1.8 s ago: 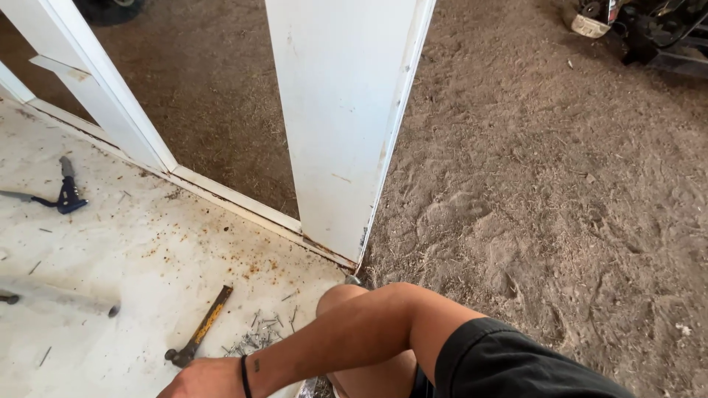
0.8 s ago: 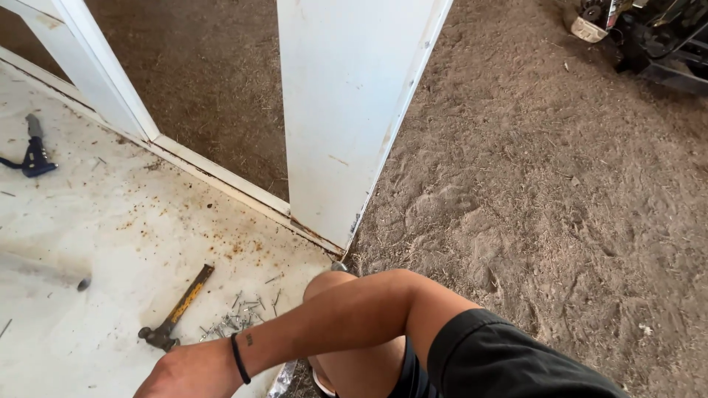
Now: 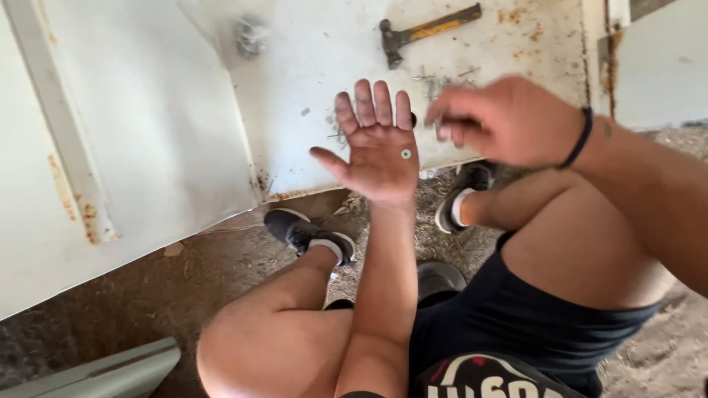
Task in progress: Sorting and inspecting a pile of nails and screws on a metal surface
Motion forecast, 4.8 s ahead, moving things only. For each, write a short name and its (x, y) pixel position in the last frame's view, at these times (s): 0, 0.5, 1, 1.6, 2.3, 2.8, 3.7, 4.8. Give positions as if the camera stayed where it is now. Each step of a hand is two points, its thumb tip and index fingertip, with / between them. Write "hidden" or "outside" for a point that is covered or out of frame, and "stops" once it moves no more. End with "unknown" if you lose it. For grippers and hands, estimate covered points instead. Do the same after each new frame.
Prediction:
small silver washer: (406, 154) (393, 164) (392, 172) (390, 183) (412, 175) (407, 144) hidden hidden
silver pop rivet: hidden (403, 160) hidden hidden hidden (412, 144) (409, 117) hidden
left hand: (309, 153)/(338, 95) (301, 177)/(328, 118) (400, 220)/(431, 106) (296, 208)/(330, 148) (420, 183)/(414, 166) (413, 152)/(404, 138) (426, 166)/(418, 124) (331, 146)/(329, 132)
right hand: (445, 136)/(431, 126) (418, 161)/(409, 156) (414, 168)/(418, 163) (399, 179)/(384, 183) (419, 161)/(410, 164) (430, 140)/(417, 137) (426, 120)/(419, 110) (497, 26)/(487, 15)

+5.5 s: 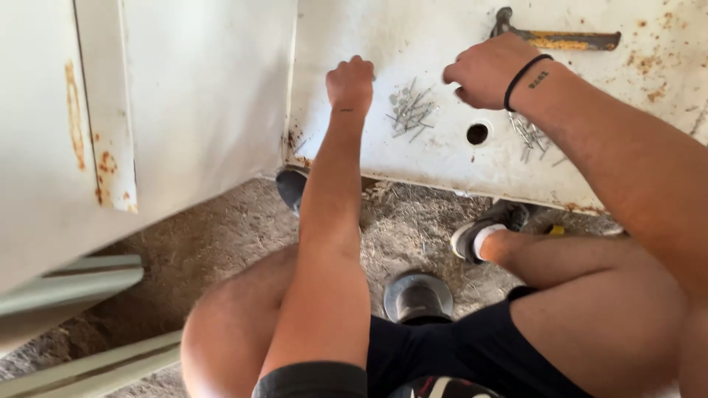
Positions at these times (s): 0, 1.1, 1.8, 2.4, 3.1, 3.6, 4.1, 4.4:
silver pop rivet: hidden hidden hidden (343, 101) (428, 127) (428, 111) (433, 103) hidden
left hand: (354, 94)/(361, 87) (335, 155)/(344, 155) (318, 136)/(325, 131) (338, 115)/(345, 101) (417, 131)/(433, 106) (422, 120)/(426, 101) (429, 111)/(429, 98) (398, 150)/(401, 120)
right hand: (459, 89)/(454, 83) (414, 89)/(416, 92) (418, 92)/(419, 104) (366, 115)/(371, 109) (439, 144)/(451, 146) (443, 126)/(448, 122) (437, 112)/(445, 102) (539, 84)/(538, 80)

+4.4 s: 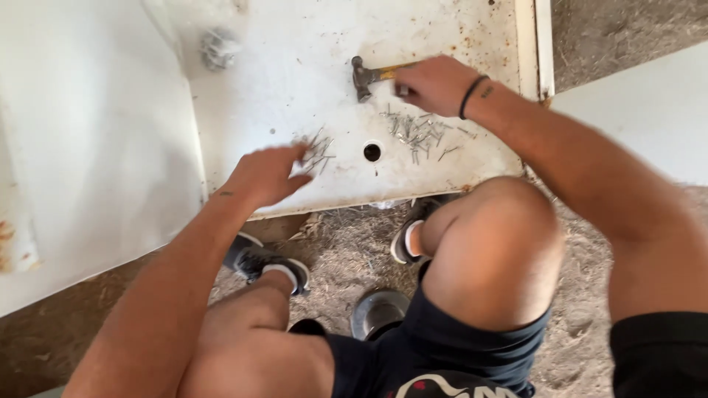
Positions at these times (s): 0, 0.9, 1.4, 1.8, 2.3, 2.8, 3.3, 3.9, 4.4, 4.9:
silver pop rivet: hidden hidden hidden hidden (306, 145) (297, 142) (298, 132) stops
left hand: (307, 178)/(304, 154) (261, 154)/(273, 157) (296, 170)/(305, 171) (296, 167)/(296, 160) (285, 161)/(293, 140) (282, 157)/(292, 145) (291, 147)/(297, 135) stops
right hand: (399, 99)/(397, 96) (358, 86)/(355, 94) (298, 143)/(300, 146) (294, 136)/(296, 136) (310, 141)/(308, 135) (306, 137)/(304, 132) (301, 116)/(300, 112) stops

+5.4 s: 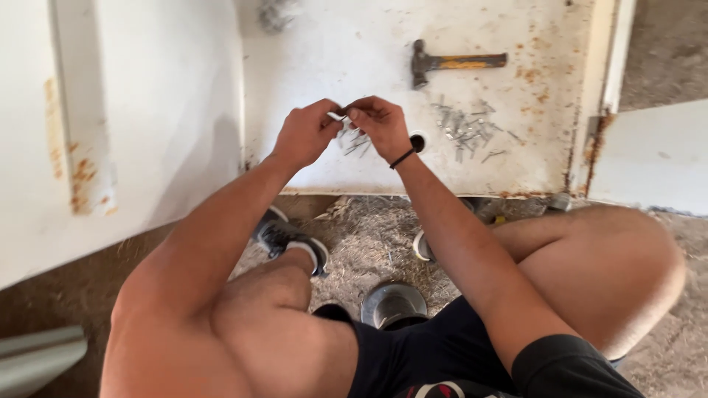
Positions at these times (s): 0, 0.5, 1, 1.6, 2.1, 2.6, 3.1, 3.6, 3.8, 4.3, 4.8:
left hand: (338, 125)/(341, 115) (326, 177)/(330, 167) (331, 157)/(338, 145) (332, 142)/(334, 133) (332, 136)/(327, 133) (328, 134)/(325, 142) (336, 123)/(330, 131) (343, 122)/(333, 124) (338, 133)/(338, 126) (338, 120)/(333, 115) (342, 118)/(330, 112)
right hand: (349, 111)/(351, 104) (458, 98)/(464, 98) (396, 112)/(393, 104) (348, 127)/(348, 124) (357, 121)/(353, 119) (360, 122)/(360, 118) (362, 116)/(361, 115) (344, 121)/(344, 117) (344, 120)/(343, 112) (341, 117)/(343, 113) (337, 115)/(340, 111)

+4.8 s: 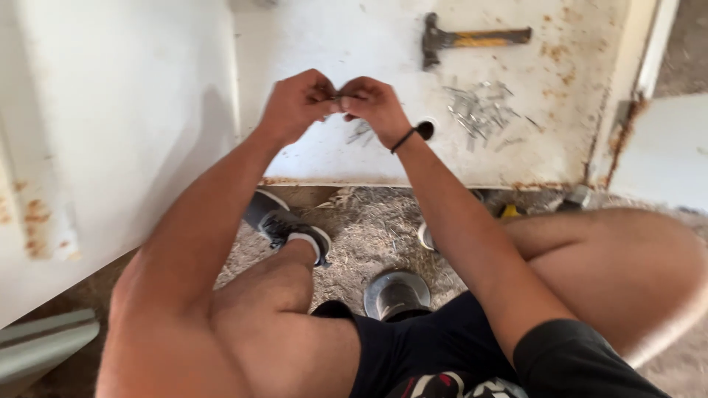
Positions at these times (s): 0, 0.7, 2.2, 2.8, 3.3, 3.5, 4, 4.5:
silver pop rivet: (337, 99) (344, 121) hidden hidden hidden hidden hidden hidden
silver pop rivet: hidden hidden hidden hidden (332, 111) (336, 105) (336, 114) (376, 87)
left hand: (343, 106)/(331, 98) (345, 128)/(345, 119) (338, 117)/(327, 109) (320, 122)/(314, 126) (318, 117)/(322, 120) (320, 108)/(327, 113) (334, 117)/(334, 116) (361, 122)/(357, 109)
right hand: (339, 101)/(342, 95) (348, 121)/(346, 115) (360, 111)/(357, 104) (358, 106)/(352, 109) (338, 109)/(339, 109) (337, 109)/(341, 106) (343, 119)/(345, 110) (389, 88)/(387, 79)

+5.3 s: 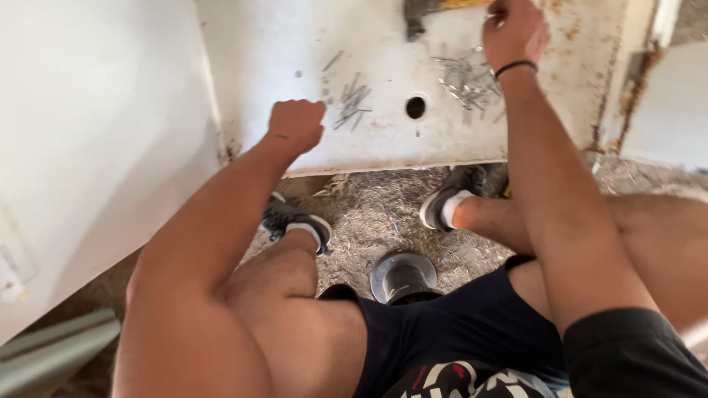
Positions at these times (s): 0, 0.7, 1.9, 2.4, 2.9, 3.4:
silver pop rivet: hidden hidden hidden (335, 93) (312, 88) (314, 82)
left hand: (320, 126)/(313, 120) (298, 113)/(306, 110) (300, 99)/(299, 101) (290, 102)/(296, 107) (301, 93)/(308, 93) (304, 83)/(309, 85)
right hand: (500, 21)/(489, 13) (335, 88)/(333, 94) (348, 105)/(347, 99) (337, 94)/(339, 91) (318, 89)/(320, 87) (317, 83)/(317, 82)

